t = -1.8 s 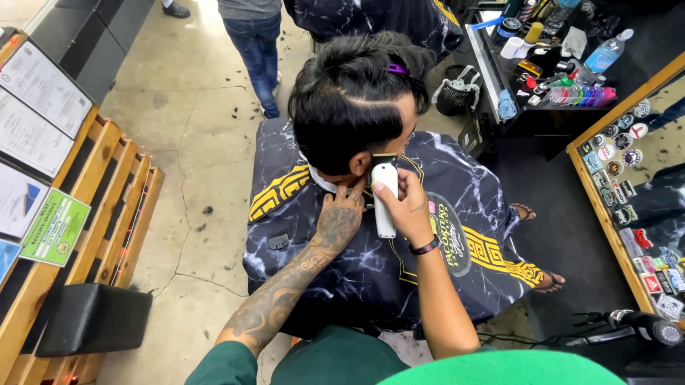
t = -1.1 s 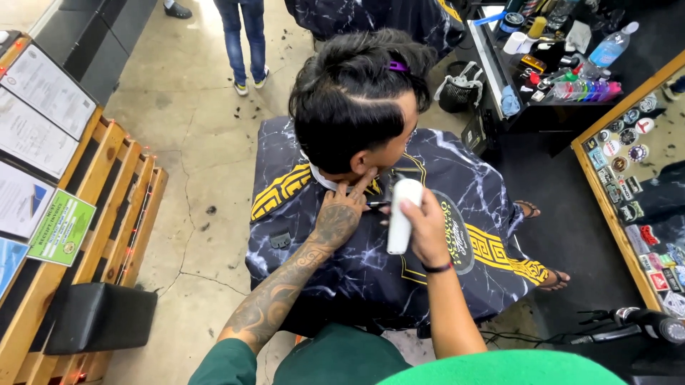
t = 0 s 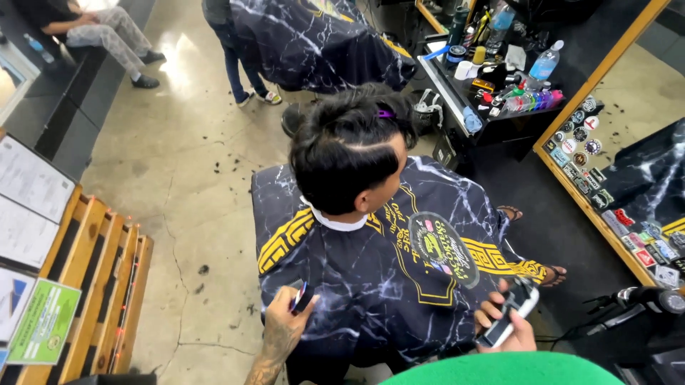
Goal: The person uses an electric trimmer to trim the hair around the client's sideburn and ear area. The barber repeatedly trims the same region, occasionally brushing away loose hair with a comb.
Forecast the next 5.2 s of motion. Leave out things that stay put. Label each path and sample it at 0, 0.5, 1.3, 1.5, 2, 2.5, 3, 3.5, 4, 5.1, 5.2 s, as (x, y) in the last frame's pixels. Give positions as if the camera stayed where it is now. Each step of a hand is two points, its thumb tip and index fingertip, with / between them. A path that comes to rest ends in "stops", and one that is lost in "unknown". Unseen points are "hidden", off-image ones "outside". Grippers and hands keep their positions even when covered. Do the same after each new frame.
white and black electric hair trimmer: (511, 311) outside outside outside outside outside outside outside (515, 323) (396, 235) (395, 232)
small purple and white brush: (300, 296) (394, 353) outside outside outside outside outside outside (393, 258) hidden hidden
left hand: (317, 299)/(300, 308) (411, 360)/(404, 345) outside outside outside outside outside outside (385, 267)/(388, 284) (374, 241)/(365, 230) (374, 240)/(364, 232)
right hand: (515, 316)/(504, 285) outside/(573, 371) outside outside unknown

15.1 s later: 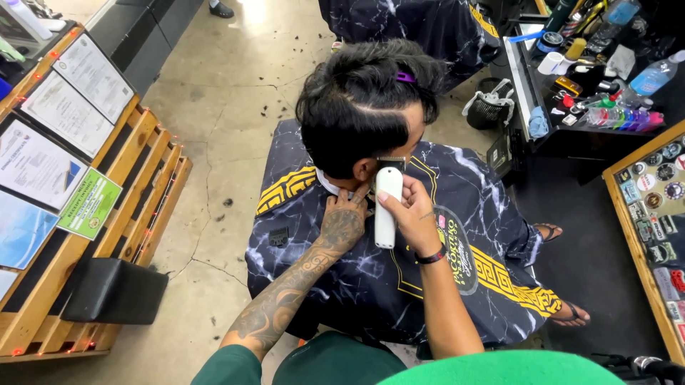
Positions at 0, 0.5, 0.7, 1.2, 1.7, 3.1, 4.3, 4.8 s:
white and black electric hair trimmer: (386, 203) (387, 208) (389, 207) (395, 226) (384, 203) (389, 209) (387, 200) (388, 203)
right hand: (381, 196)/(395, 177) (380, 197)/(391, 183) (382, 196)/(393, 181) (371, 221)/(383, 208) (379, 189)/(388, 179) (385, 195)/(390, 184) (380, 188)/(390, 174) (382, 190)/(390, 176)

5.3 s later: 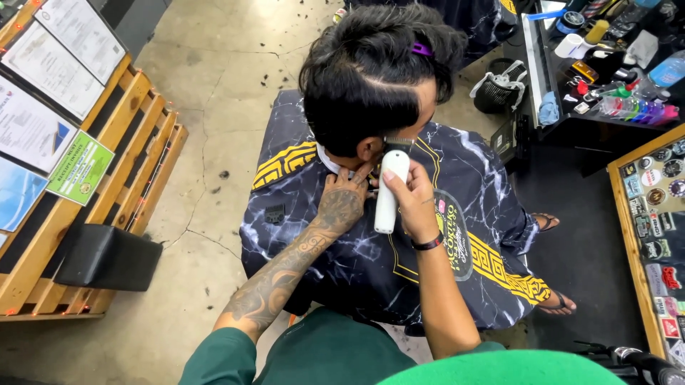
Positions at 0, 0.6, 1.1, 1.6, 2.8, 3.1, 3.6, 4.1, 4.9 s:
white and black electric hair trimmer: (391, 187) (391, 184) (392, 189) (391, 183) (413, 299) (409, 325) (476, 384) outside outside
small purple and white brush: hidden hidden hidden hidden (384, 186) (285, 206) (292, 216) (288, 196) (532, 359)
left hand: (370, 196)/(360, 188) (371, 195)/(361, 189) (371, 195)/(360, 188) (369, 195)/(360, 188) (376, 192)/(360, 187) (301, 222)/(287, 214) (285, 226)/(291, 205) (347, 230)/(339, 219) (513, 341)/(507, 341)
right hand: (385, 173)/(394, 160) (386, 173)/(401, 156) (383, 176)/(400, 161) (385, 171)/(397, 155) (433, 295)/(420, 269) (409, 319)/(414, 302) outside/(480, 350) outside outside

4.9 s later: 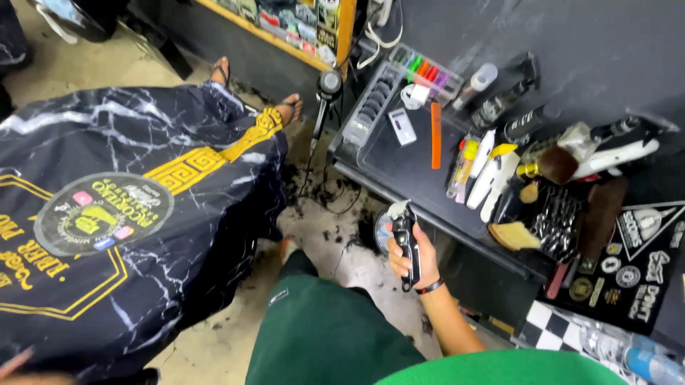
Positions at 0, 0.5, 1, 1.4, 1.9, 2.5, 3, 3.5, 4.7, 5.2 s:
white and black electric hair trimmer: (406, 246) (409, 229) (416, 193) (415, 183) (434, 197) (449, 203) (356, 236) (200, 376) outside outside
small purple and white brush: (233, 215) (363, 130) (385, 131) (395, 148) (368, 148) (358, 134) (288, 216) outside outside outside
left hand: (207, 226)/(204, 232) (348, 139)/(347, 140) (378, 140)/(379, 129) (385, 160)/(384, 155) (357, 145)/(362, 141) (365, 148)/(355, 143) (293, 229)/(300, 241) outside outside outside
right hand: (416, 225)/(386, 225) (422, 213)/(394, 206) (433, 174)/(404, 178) (419, 165)/(392, 169) (438, 177)/(416, 194) (456, 184)/(428, 196) (345, 222)/(336, 248) outside/(185, 382) outside outside

